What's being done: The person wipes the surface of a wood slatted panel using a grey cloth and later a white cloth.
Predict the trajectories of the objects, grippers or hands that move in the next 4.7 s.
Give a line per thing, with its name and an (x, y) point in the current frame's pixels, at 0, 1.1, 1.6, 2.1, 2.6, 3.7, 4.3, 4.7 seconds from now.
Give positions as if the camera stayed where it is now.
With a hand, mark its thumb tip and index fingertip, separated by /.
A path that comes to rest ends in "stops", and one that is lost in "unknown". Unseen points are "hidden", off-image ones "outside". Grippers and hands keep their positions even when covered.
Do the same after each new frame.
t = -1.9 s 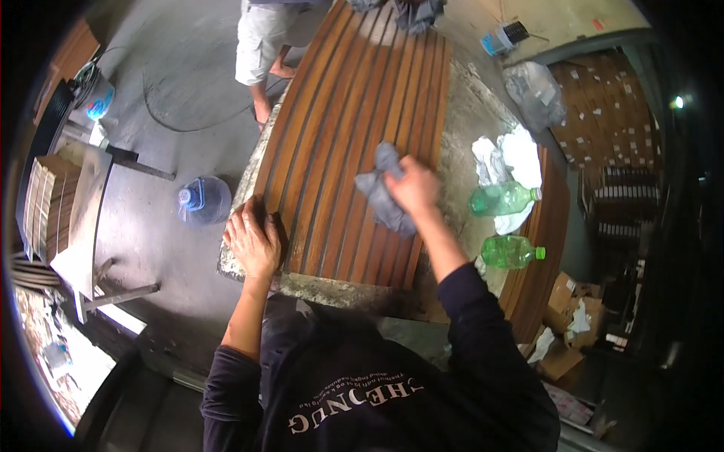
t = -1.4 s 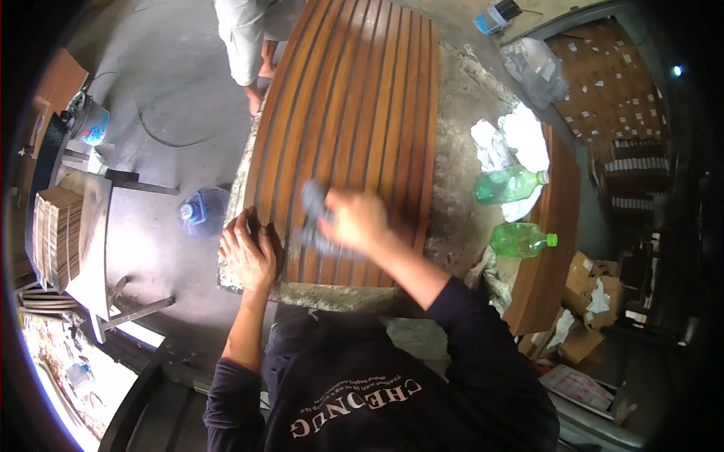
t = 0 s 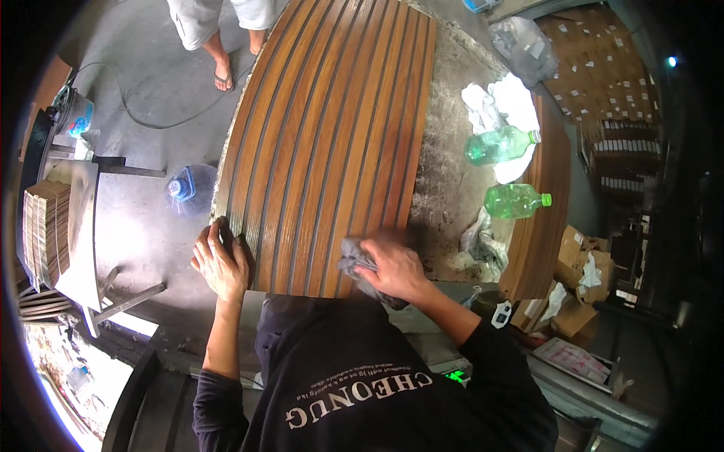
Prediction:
grey wiping cloth: (362, 267) (400, 120) (308, 246) (361, 217) (378, 174) (398, 13) (400, 18) (390, 8)
wood slatted panel: (326, 141) (331, 128) (304, 112) stops
left hand: (235, 238)/(216, 219) (237, 232)/(211, 211) (320, 249)/(282, 236) (368, 241)/(358, 211) (382, 191)/(380, 167) (412, 19)/(408, 14) (414, 24)/(415, 17) (409, 14)/(406, 9)
right hand: (356, 268)/(363, 246) (394, 113)/(405, 108) (402, 191)/(398, 175) (408, 123)/(419, 104) (413, 123)/(419, 105) (395, 130)/(404, 110) (397, 129)/(407, 107) (390, 136)/(402, 111)

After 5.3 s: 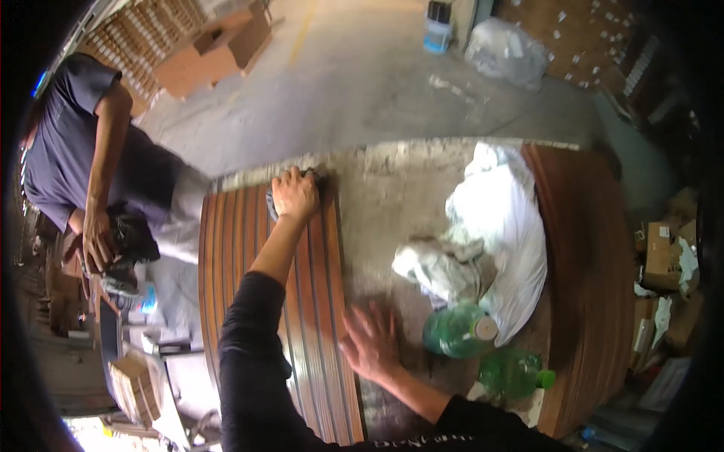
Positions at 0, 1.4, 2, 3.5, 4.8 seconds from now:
grey wiping cloth: (290, 191) outside outside (323, 405) outside
left hand: (311, 187)/(309, 177) outside outside/(289, 449) (349, 398)/(343, 384) outside
right hand: (341, 343)/(345, 314) (440, 341)/(368, 331) outside/(345, 444) (340, 329)/(328, 311) (317, 358)/(307, 340)

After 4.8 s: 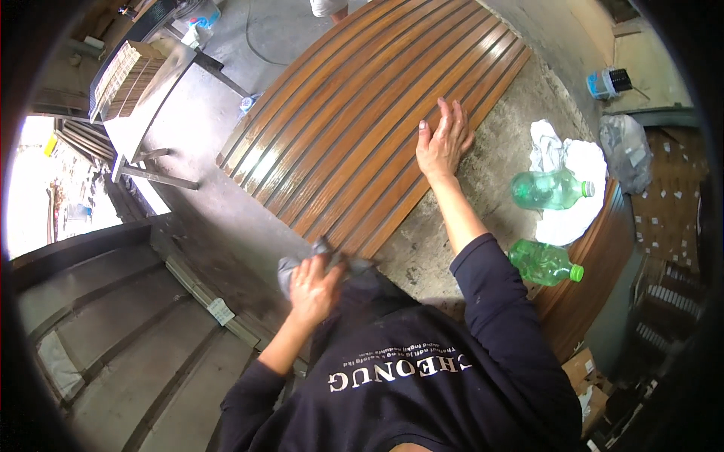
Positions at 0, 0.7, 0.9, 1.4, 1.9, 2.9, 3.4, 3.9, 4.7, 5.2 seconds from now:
grey wiping cloth: (315, 267) (335, 206) (335, 216) (329, 196) (358, 164) (303, 204) (305, 207) (305, 182) (340, 168) (387, 112)
left hand: (334, 288)/(340, 263) (368, 210)/(367, 196) (351, 224)/(353, 205) (361, 200)/(363, 185) (383, 171)/(386, 162) (329, 205)/(326, 188) (323, 211)/(318, 193) (311, 184)/(307, 169) (344, 174)/(344, 159) (379, 118)/(384, 106)
right hand: (423, 122)/(443, 100) (420, 124)/(436, 102) (430, 129)/(446, 109) (428, 127)/(444, 108) (425, 125)/(437, 107) (430, 126)/(441, 109) (427, 127)/(438, 110) (425, 128)/(438, 110) (417, 131)/(431, 113) (416, 130)/(430, 114)

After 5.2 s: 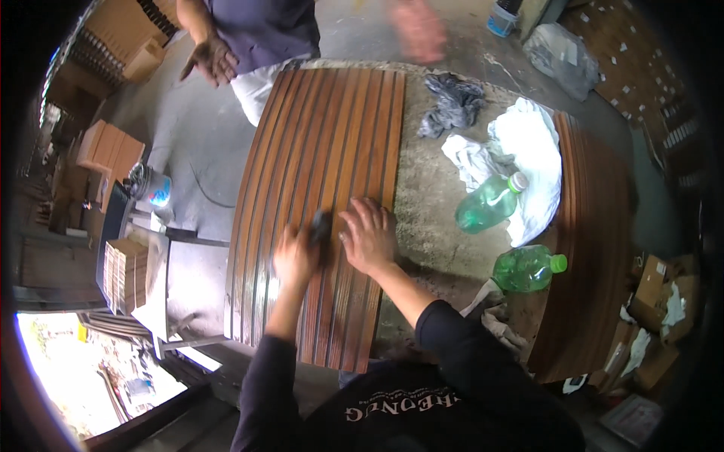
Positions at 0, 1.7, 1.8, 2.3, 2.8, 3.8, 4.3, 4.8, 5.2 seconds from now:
grey wiping cloth: (315, 232) (253, 317) (253, 316) (248, 324) (249, 320) (230, 338) (219, 342) (219, 342) (250, 318)
left hand: (312, 241)/(309, 229) (280, 300)/(277, 289) (277, 298)/(277, 287) (275, 285)/(269, 278) (277, 284)/(273, 281) (220, 282)/(241, 270) (159, 314)/(178, 277) (165, 320)/(185, 287) (251, 312)/(233, 289)
right hand: (343, 234)/(345, 213) (363, 246)/(383, 230) (363, 247)/(383, 231) (363, 248)/(381, 233) (364, 245)/(380, 229) (302, 258)/(239, 232) (206, 332)/(204, 277) (245, 335)/(207, 306) (319, 317)/(331, 280)

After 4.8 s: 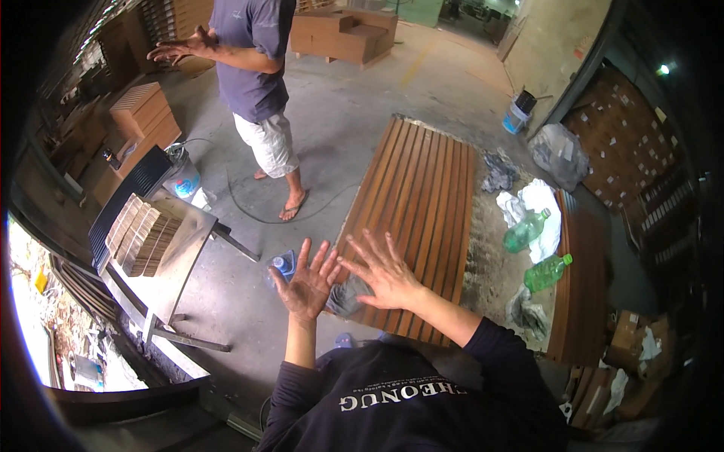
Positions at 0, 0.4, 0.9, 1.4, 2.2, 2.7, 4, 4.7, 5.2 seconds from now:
grey wiping cloth: (348, 296) (370, 283) (365, 294) (377, 277) (417, 174) (422, 176) (434, 146) (419, 176) (408, 157)
left hand: (268, 266)/(311, 239) (356, 285)/(342, 263) (357, 314)/(344, 289) (359, 258)/(343, 251) (418, 193)/(421, 170) (413, 196)/(419, 171) (435, 164)/(439, 148) (418, 199)/(427, 179) (410, 172)/(414, 152)
right hand: (359, 299)/(342, 259) (420, 294)/(426, 270) (381, 294)/(381, 266) (396, 287)/(391, 286) (449, 208)/(464, 203) (454, 211)/(470, 205) stops

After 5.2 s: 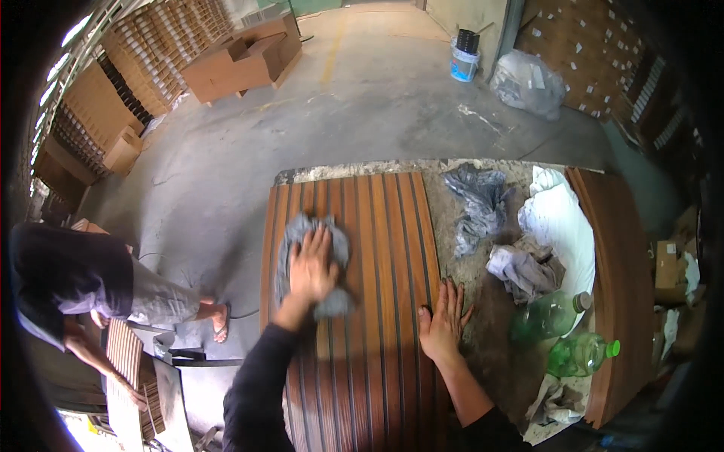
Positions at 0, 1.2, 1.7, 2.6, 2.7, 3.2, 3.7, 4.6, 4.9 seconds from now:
grey wiping cloth: (311, 262) (292, 205) (281, 364) (287, 436) outside (297, 422) outside (316, 427) outside
left hand: (332, 267)/(325, 231) (304, 194)/(290, 175) (287, 358)/(279, 332) (287, 430)/(279, 410) outside (285, 402)/(281, 392) outside (312, 413)/(310, 403) outside
right hand: (422, 309)/(445, 284) (423, 306)/(444, 281) (418, 298)/(438, 274) (426, 284)/(445, 262) (422, 284)/(439, 261) (424, 332)/(440, 305) (425, 332)/(439, 306) (426, 324)/(440, 298) unknown

